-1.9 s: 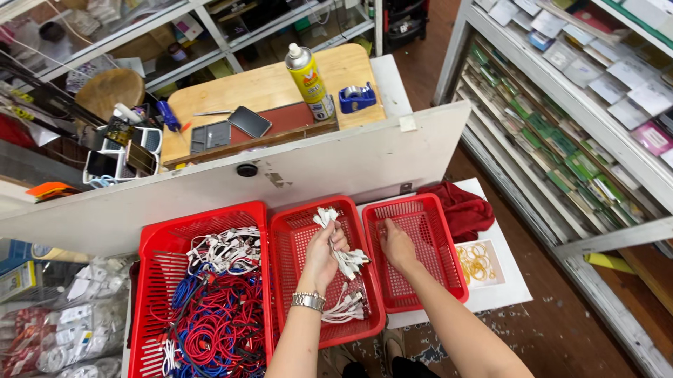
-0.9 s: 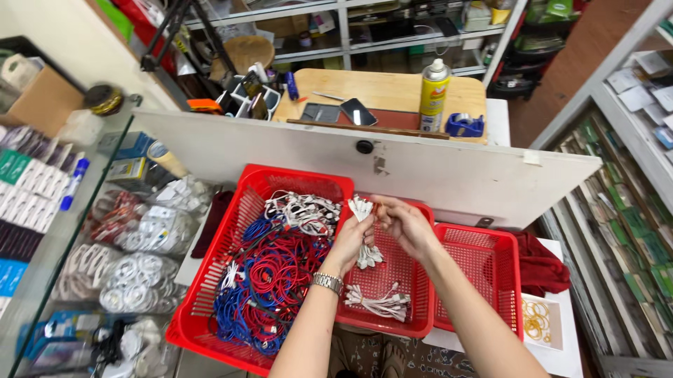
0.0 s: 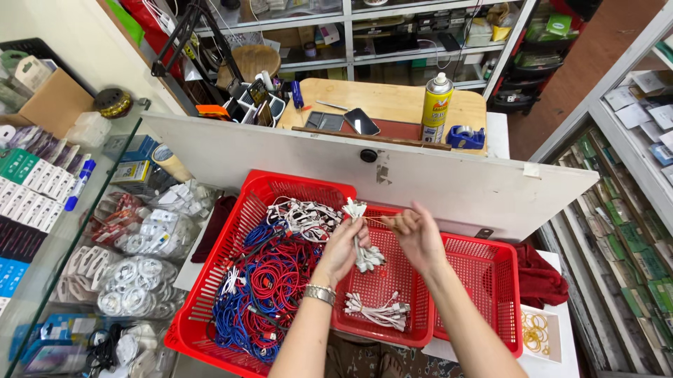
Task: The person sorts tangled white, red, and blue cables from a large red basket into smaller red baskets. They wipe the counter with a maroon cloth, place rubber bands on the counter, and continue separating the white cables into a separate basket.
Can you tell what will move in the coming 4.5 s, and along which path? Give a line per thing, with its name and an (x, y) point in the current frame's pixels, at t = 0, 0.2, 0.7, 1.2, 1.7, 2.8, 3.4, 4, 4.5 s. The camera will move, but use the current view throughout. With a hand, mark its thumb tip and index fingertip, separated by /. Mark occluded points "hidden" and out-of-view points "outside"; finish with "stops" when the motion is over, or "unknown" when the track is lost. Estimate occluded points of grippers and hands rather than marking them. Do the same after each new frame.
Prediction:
bundle of short white cables: (361, 235) (367, 224) (372, 220) (370, 269) (379, 311) (359, 293) stops
bunch of loose white cables: hidden hidden hidden hidden hidden hidden (289, 203) (269, 242) (269, 230)
left hand: (359, 218)/(364, 223) (370, 217)/(376, 219) (368, 230)/(369, 230) (370, 287)/(363, 272) (355, 310)/(372, 293) (286, 238)/(294, 235) (270, 211)/(282, 198) (261, 228)/(268, 225) (258, 212)/(276, 211)
right hand: (415, 202)/(408, 227) (405, 211)/(387, 201) (360, 224)/(358, 212) (389, 266)/(392, 264) (402, 320)/(390, 304) (314, 226)/(321, 223) (302, 201)/(301, 200) (307, 212)/(306, 206) (279, 206)/(281, 210)

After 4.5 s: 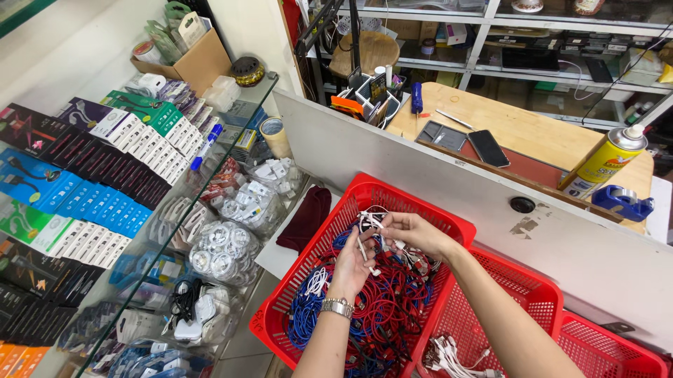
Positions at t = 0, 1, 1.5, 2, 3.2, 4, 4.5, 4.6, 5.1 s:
bunch of loose white cables: (364, 253) (349, 269) (347, 260) (379, 242) (365, 244) (367, 239) (375, 240) (378, 243) (351, 226)
left hand: (354, 229)/(373, 233) (347, 244)/(357, 243) (346, 239)/(354, 237) (367, 227)/(381, 221) (362, 221)/(375, 224) (376, 224)/(387, 223) (377, 221)/(385, 221) (383, 222)/(393, 218) (346, 206)/(363, 211)
right hand: (384, 234)/(384, 238) (394, 236)/(388, 231) (399, 241)/(397, 236) (387, 248)/(389, 250) (385, 211)/(388, 211) (391, 212)/(385, 213) (386, 230)/(387, 224) (386, 231)/(387, 227) (397, 234)/(396, 231)

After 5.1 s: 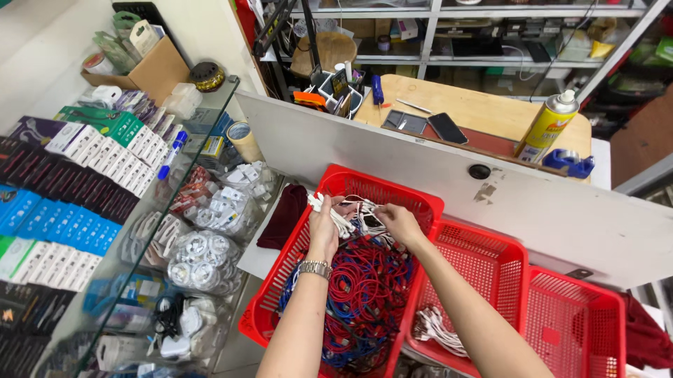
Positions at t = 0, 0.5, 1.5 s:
bunch of loose white cables: (332, 215) (322, 235) (345, 227)
left hand: (325, 197)/(342, 200) (322, 210)/(332, 219) (342, 206)/(349, 213)
right hand: (377, 219)/(376, 216) (371, 225)/(369, 221) (356, 249)/(360, 241)

